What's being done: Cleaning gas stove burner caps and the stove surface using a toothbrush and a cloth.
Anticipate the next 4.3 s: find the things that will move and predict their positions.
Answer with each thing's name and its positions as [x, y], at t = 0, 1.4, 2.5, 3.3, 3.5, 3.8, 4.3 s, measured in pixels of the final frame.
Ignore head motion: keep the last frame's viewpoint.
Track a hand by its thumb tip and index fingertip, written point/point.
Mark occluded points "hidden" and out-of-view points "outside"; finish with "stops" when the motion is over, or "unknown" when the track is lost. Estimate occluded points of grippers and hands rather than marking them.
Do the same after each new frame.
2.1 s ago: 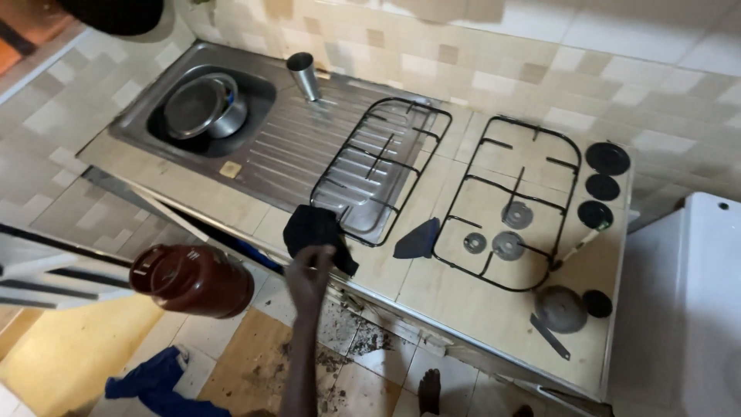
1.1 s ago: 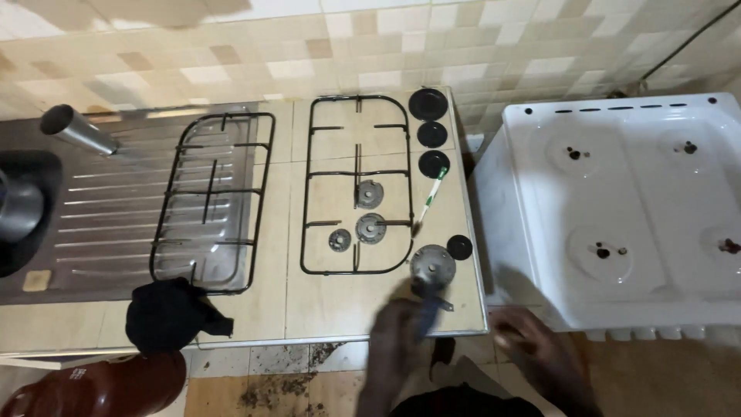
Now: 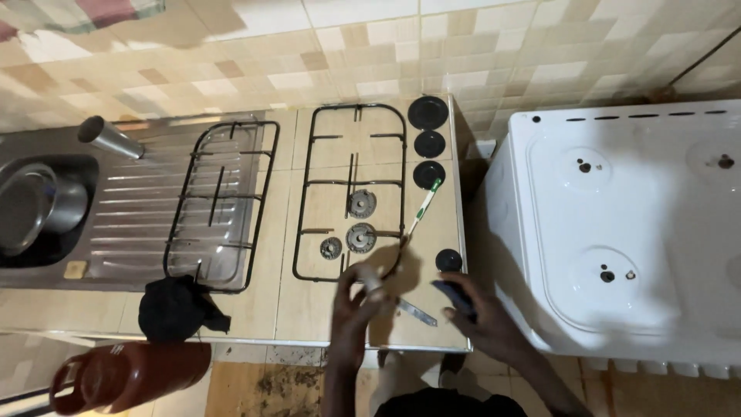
blue cloth: [456, 298] [303, 303] stops
large silver burner head: [370, 281] [205, 317] [212, 303] [235, 290] [224, 291] [244, 288] [220, 290]
green and white toothbrush: [421, 211] [479, 273] [269, 306] [276, 291] [268, 310] [261, 313] [290, 256]
left hand: [384, 298]/[368, 273] [137, 308]/[194, 267] [144, 286]/[190, 265] [162, 283]/[217, 253] [151, 281]/[209, 254] [165, 284]/[232, 249] [132, 297]/[218, 233]
right hand: [444, 311]/[439, 278] [497, 266]/[485, 290] [283, 318]/[271, 305] [280, 303]/[278, 298] [279, 320]/[276, 320] [254, 321]/[252, 316] [294, 277]/[293, 276]

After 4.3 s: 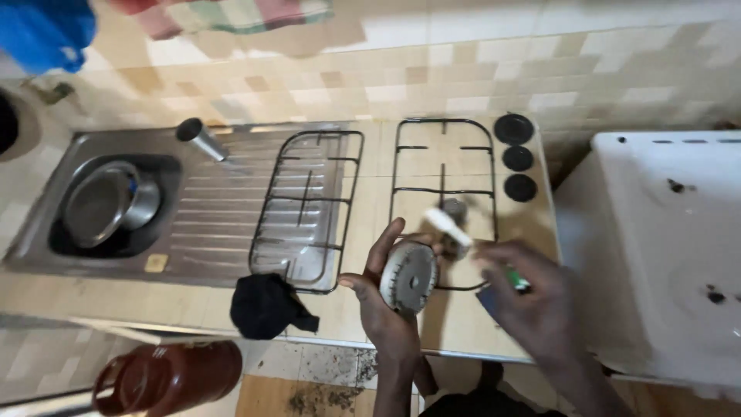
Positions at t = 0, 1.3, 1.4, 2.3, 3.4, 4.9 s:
large silver burner head: [409, 278] [383, 266] [380, 268] [370, 270] [390, 281] [419, 282]
green and white toothbrush: [477, 249] [495, 283] [489, 281] [445, 335] [427, 337] [482, 274]
left hand: [344, 277]/[403, 222] [312, 261]/[399, 226] [308, 265]/[392, 223] [299, 273]/[360, 233] [329, 274]/[388, 243] [373, 268]/[404, 251]
right hand: [481, 270]/[475, 269] [492, 298]/[473, 281] [495, 300]/[477, 285] [469, 331]/[454, 326] [437, 337]/[429, 342] [499, 294]/[488, 281]

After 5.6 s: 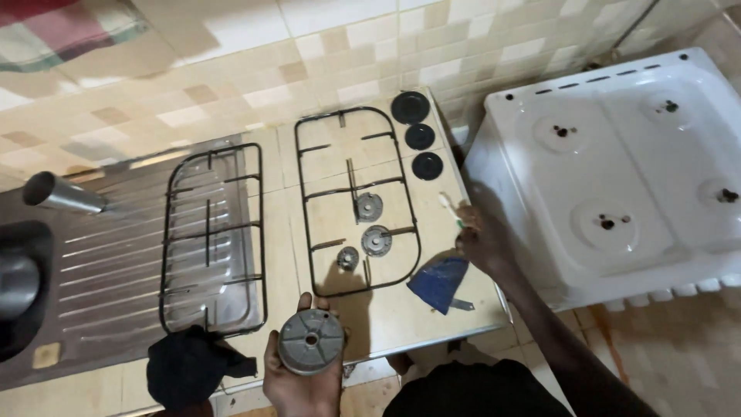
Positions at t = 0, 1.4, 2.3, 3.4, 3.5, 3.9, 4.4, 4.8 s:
blue cloth: [439, 281] [394, 279] [414, 251] [402, 299] [403, 285] [391, 328] [401, 294] [450, 284]
large silver burner head: [311, 341] [381, 245] [381, 260] [374, 271] [378, 265] [360, 276] [382, 286] [334, 294]
green and white toothbrush: [455, 214] [449, 232] stops
left hand: [272, 333]/[306, 299] [324, 237]/[384, 230] [326, 243]/[372, 216] [324, 259]/[373, 222] [332, 255]/[381, 223] [316, 265]/[358, 228] [329, 270]/[376, 234] [281, 291]/[318, 253]
right hand: [464, 230]/[457, 209] [386, 313]/[368, 286] [405, 269]/[391, 244] [386, 288]/[372, 274] [388, 273]/[377, 267] [373, 315]/[370, 293] [381, 294]/[376, 266] [443, 272]/[438, 261]

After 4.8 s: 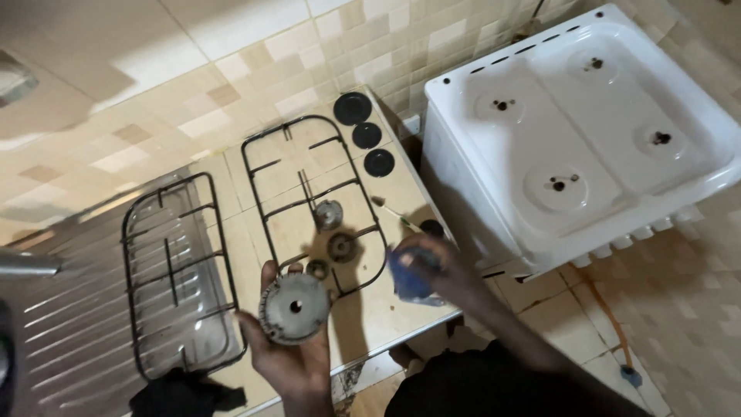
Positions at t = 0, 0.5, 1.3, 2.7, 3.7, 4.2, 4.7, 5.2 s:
blue cloth: [412, 273] [385, 278] [375, 319] [385, 292] [388, 311] [415, 273] [428, 262] [442, 251]
large silver burner head: [294, 307] [342, 289] [340, 279] [333, 289] [315, 296] [324, 292] [475, 258] [581, 167]
left hand: [237, 316]/[272, 270] [295, 294]/[319, 253] [307, 276]/[333, 246] [290, 292]/[309, 247] [262, 298]/[288, 251] [260, 295]/[310, 246] [430, 270]/[461, 234] [377, 278]/[406, 263]
right hand: [403, 263]/[397, 253] [360, 282]/[369, 266] [349, 339]/[340, 307] [366, 285]/[352, 279] [376, 313]/[360, 306] [414, 275]/[421, 238] [476, 283]/[459, 229] [580, 201]/[576, 146]

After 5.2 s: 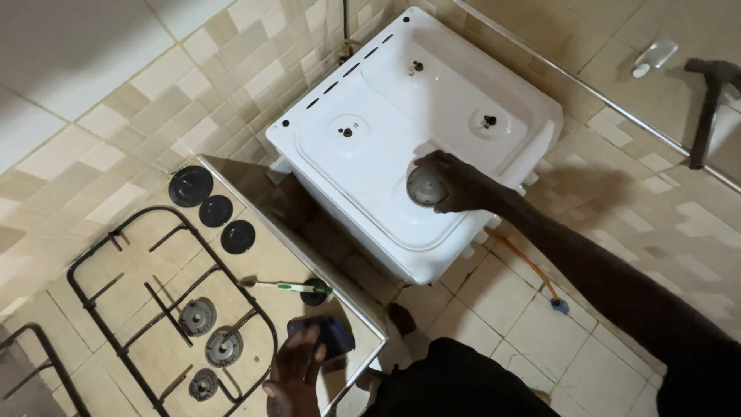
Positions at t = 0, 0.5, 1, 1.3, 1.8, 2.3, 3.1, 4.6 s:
left hand: [263, 379]/[297, 339] [333, 326]/[347, 303] [347, 300]/[362, 284] [341, 299]/[358, 283] [341, 298]/[357, 283] [347, 299]/[363, 285] [425, 222]/[399, 198] [376, 336]/[371, 316]
right hand: [437, 215]/[414, 167] [433, 211]/[397, 179] [437, 207]/[396, 183] [437, 206]/[395, 183] [442, 203]/[399, 183] [443, 201]/[398, 187] [438, 217]/[410, 175] [431, 220]/[420, 176]

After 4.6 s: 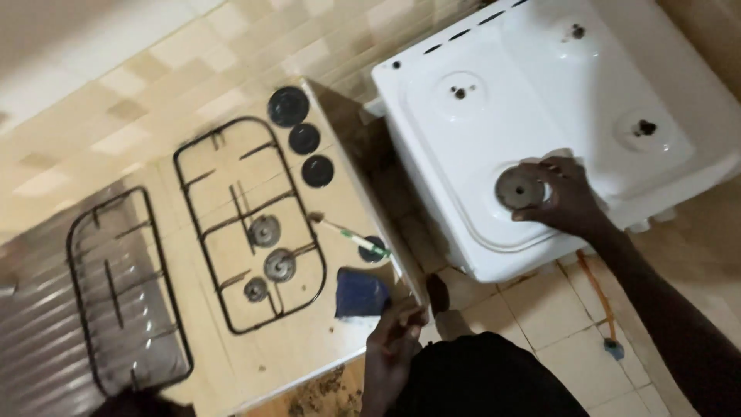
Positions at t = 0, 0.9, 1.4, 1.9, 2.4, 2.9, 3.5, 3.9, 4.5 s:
blue cloth: [361, 294] [350, 296] [390, 303] [386, 309] [301, 330] [227, 401] [200, 397] outside [230, 327]
large silver burner head: [520, 189] [484, 213] stops
medium silver burner head: [279, 265] [279, 265] [274, 267] [244, 298] [205, 356] [249, 335] [196, 361] [192, 359] [158, 406]
left hand: [418, 323]/[419, 299] [202, 310]/[194, 300] [276, 291]/[255, 273] [253, 308]/[220, 295] [168, 369]/[183, 344] [183, 350]/[229, 323] [128, 368]/[155, 357] [114, 370]/[156, 351] outside/[148, 382]
right hand: [516, 220]/[525, 167] [356, 308]/[370, 266] [401, 311]/[403, 294] [377, 303]/[375, 289] [294, 331]/[296, 309] [212, 399]/[202, 373] [181, 390]/[200, 366] outside [205, 324]/[227, 305]

